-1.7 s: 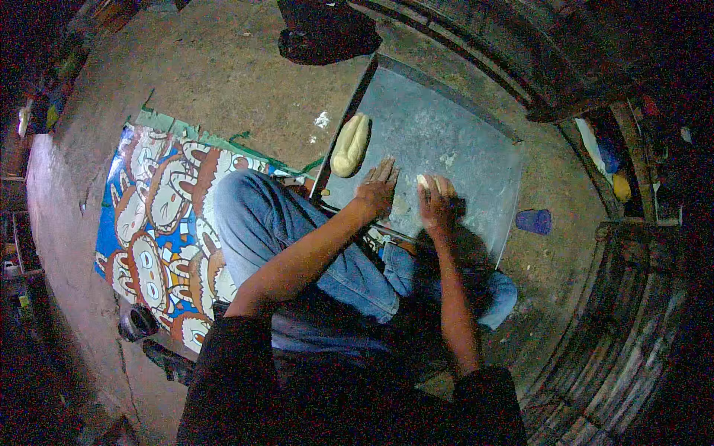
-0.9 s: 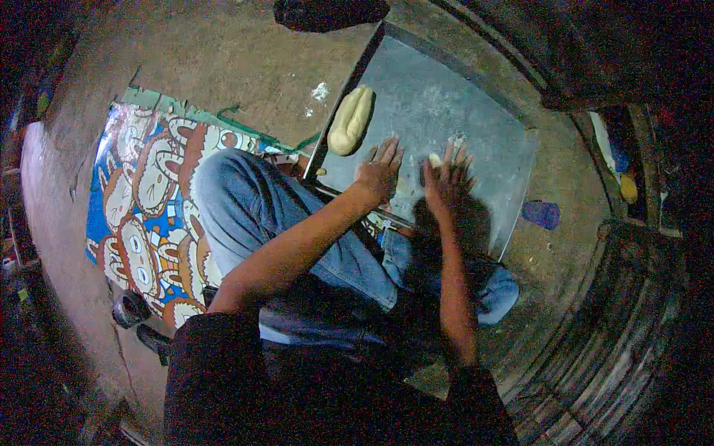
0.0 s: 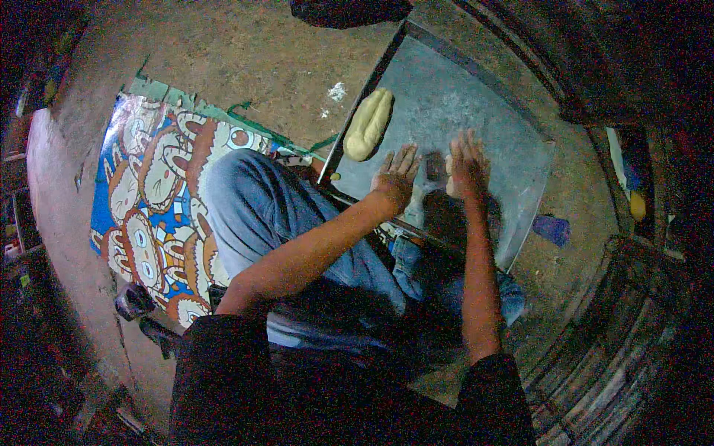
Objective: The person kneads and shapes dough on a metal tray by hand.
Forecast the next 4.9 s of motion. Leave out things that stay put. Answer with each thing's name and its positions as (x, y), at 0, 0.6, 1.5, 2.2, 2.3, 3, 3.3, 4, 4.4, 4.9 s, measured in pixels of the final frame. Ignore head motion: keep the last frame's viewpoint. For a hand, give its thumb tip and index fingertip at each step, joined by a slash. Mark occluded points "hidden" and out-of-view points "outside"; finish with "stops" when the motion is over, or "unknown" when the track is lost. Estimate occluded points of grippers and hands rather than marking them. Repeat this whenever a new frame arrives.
small pale dough lump: (462, 176) (455, 216) (465, 175) (457, 216) (455, 215) (471, 178) (463, 181) (457, 220) (461, 198) (467, 193)
right hand: (451, 153)/(458, 133) (446, 235)/(455, 217) (452, 137)/(465, 118) (440, 235)/(453, 215) (439, 233)/(458, 213) (453, 135)/(474, 118) (449, 187)/(457, 168) (475, 208)/(497, 196) (443, 169)/(469, 151) (452, 177)/(466, 156)

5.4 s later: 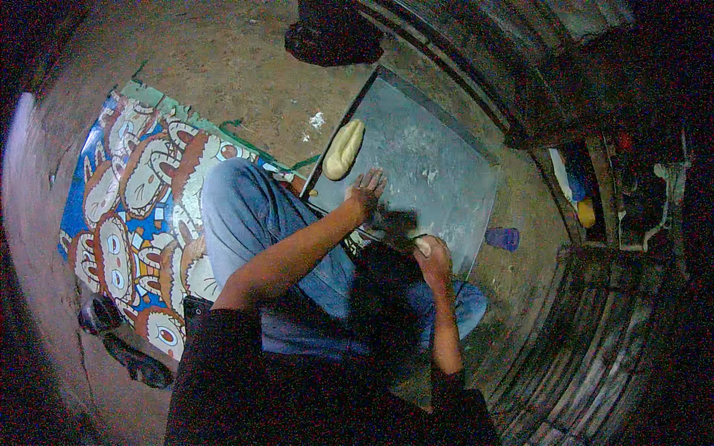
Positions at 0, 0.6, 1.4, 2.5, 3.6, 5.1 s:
small pale dough lump: (424, 245) (451, 257) (443, 202) (413, 195) (406, 198) (410, 205)
right hand: (415, 251)/(424, 240) (465, 251)/(464, 249) (437, 204)/(455, 193) (397, 173)/(418, 156) (389, 185)/(413, 170) (393, 199)/(409, 186)

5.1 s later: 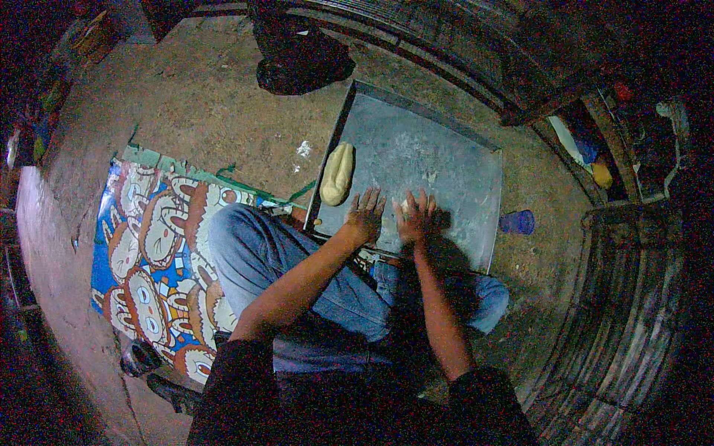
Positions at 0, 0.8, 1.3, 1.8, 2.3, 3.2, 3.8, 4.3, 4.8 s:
small pale dough lump: (414, 210) (416, 227) (418, 197) (420, 197) (425, 235) (429, 225) (428, 201) (426, 231) (428, 244)
right hand: (396, 207)/(408, 191) (396, 244)/(406, 218) (405, 177)/(427, 152) (399, 172)/(409, 153) (420, 247)/(421, 225) (405, 211)/(428, 188) (419, 158)/(432, 143) (415, 237)/(415, 215) (410, 261)/(409, 239)

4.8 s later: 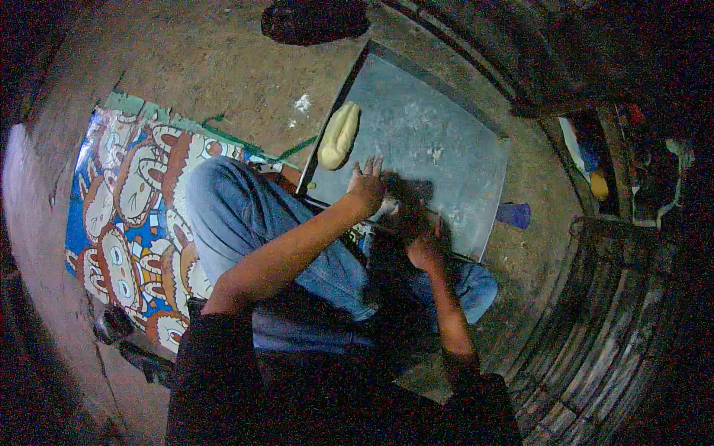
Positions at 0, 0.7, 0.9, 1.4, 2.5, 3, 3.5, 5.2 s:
small pale dough lump: (423, 221) (422, 189) (422, 185) (424, 212) (432, 221) (431, 225) (415, 217) (415, 186)
right hand: (401, 236)/(404, 213) (413, 148)/(432, 134) (416, 138)/(434, 123) (405, 219)/(409, 191) (420, 221)/(435, 224) (422, 208)/(432, 207) (414, 217)/(417, 204) (397, 166)/(413, 147)

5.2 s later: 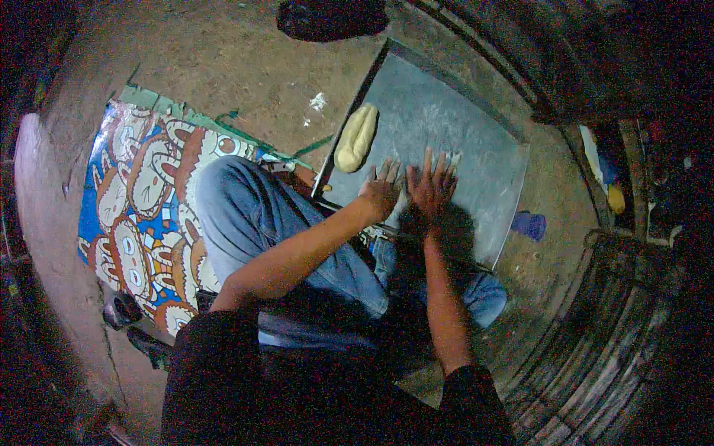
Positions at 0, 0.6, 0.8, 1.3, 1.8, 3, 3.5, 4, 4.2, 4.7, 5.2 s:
small pale dough lump: (428, 190) (430, 183) (430, 183) (429, 181) (429, 184) (421, 190) (426, 204) (430, 221) (422, 220) (421, 208) (425, 192)
left hand: (391, 199)/(402, 174) (388, 192)/(397, 170) (393, 195)/(401, 173) (396, 197)/(405, 170) (408, 197)/(413, 176) (384, 198)/(390, 173) (377, 207)/(396, 173) (369, 207)/(389, 173) (362, 209)/(385, 177) (383, 201)/(387, 179) (382, 197)/(390, 176)
right hand: (411, 168)/(428, 151) (484, 132)/(469, 138) (445, 139)/(469, 127) (421, 156)/(435, 131) (429, 176)/(450, 160) (420, 153)/(440, 138) (410, 185)/(423, 178) (407, 228)/(422, 215) (396, 238)/(409, 223) (410, 170)/(436, 156) (414, 160)/(430, 146)

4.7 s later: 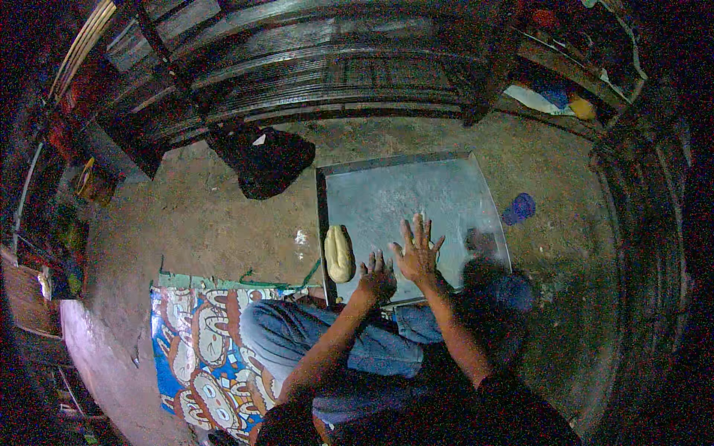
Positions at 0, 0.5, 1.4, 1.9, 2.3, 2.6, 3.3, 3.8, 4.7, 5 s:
small pale dough lump: (416, 266) (416, 252) (429, 272) (419, 255) (417, 249) (421, 261) (426, 283) (427, 282) (443, 279) (441, 254)
left hand: (392, 279)/(387, 261) (391, 276)/(389, 258) (390, 283)/(390, 260) (389, 280)/(387, 260) (386, 284)/(388, 262) (387, 285)/(388, 262) (389, 278)/(391, 258) (389, 282)/(393, 259) (418, 265)/(409, 258) (414, 256)/(413, 259)
right hand: (394, 245)/(407, 221) (395, 235)/(402, 216) (419, 289)/(427, 265) (395, 231)/(410, 209) (394, 215)/(404, 196) (399, 262)/(407, 246) (420, 267)/(428, 254) (416, 295)/(431, 277) (438, 285)/(453, 270) (435, 265)/(450, 245)

